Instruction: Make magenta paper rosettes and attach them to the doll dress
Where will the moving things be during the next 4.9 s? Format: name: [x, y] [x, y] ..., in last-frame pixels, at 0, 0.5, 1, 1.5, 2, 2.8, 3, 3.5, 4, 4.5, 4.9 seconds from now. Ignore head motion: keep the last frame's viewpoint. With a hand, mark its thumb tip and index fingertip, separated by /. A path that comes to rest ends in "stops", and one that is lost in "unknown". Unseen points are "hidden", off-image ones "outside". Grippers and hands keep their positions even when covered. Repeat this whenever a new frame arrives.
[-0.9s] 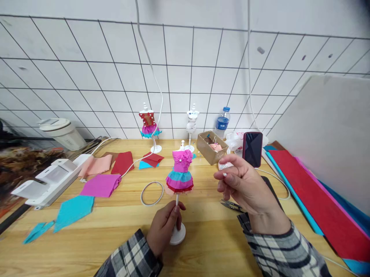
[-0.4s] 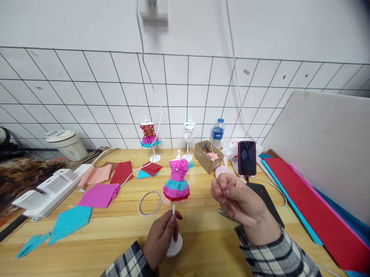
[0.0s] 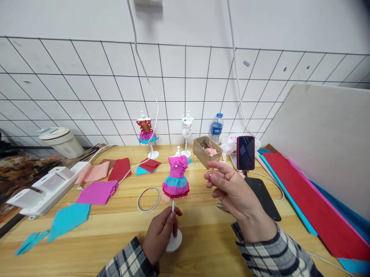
mini mannequin with magenta ruffled dress: [176, 186] [179, 190] [180, 190] [185, 196] [187, 199] [187, 201] [188, 201] [189, 200] [178, 189] stops
small white pearl bead: [210, 175] [212, 174] [211, 177] [197, 184] [197, 183] [197, 182] [195, 182] [196, 181] hidden hidden hidden
left hand: [175, 211]/[181, 217] [178, 215]/[183, 221] [178, 216]/[184, 221] [181, 221]/[186, 224] [181, 224]/[187, 227] [181, 225]/[187, 233] [181, 225]/[185, 233] [182, 227]/[189, 234] [176, 216]/[179, 223] [176, 212]/[179, 219] [177, 213]/[179, 221]
right hand: [209, 177]/[208, 165] [212, 175]/[214, 173] [211, 179]/[212, 176] [202, 184]/[200, 183] [201, 182]/[199, 181] [201, 183]/[197, 183] [200, 183]/[197, 183] [198, 186]/[197, 178] [224, 160]/[219, 157] [224, 172]/[223, 173] [220, 172]/[219, 173]

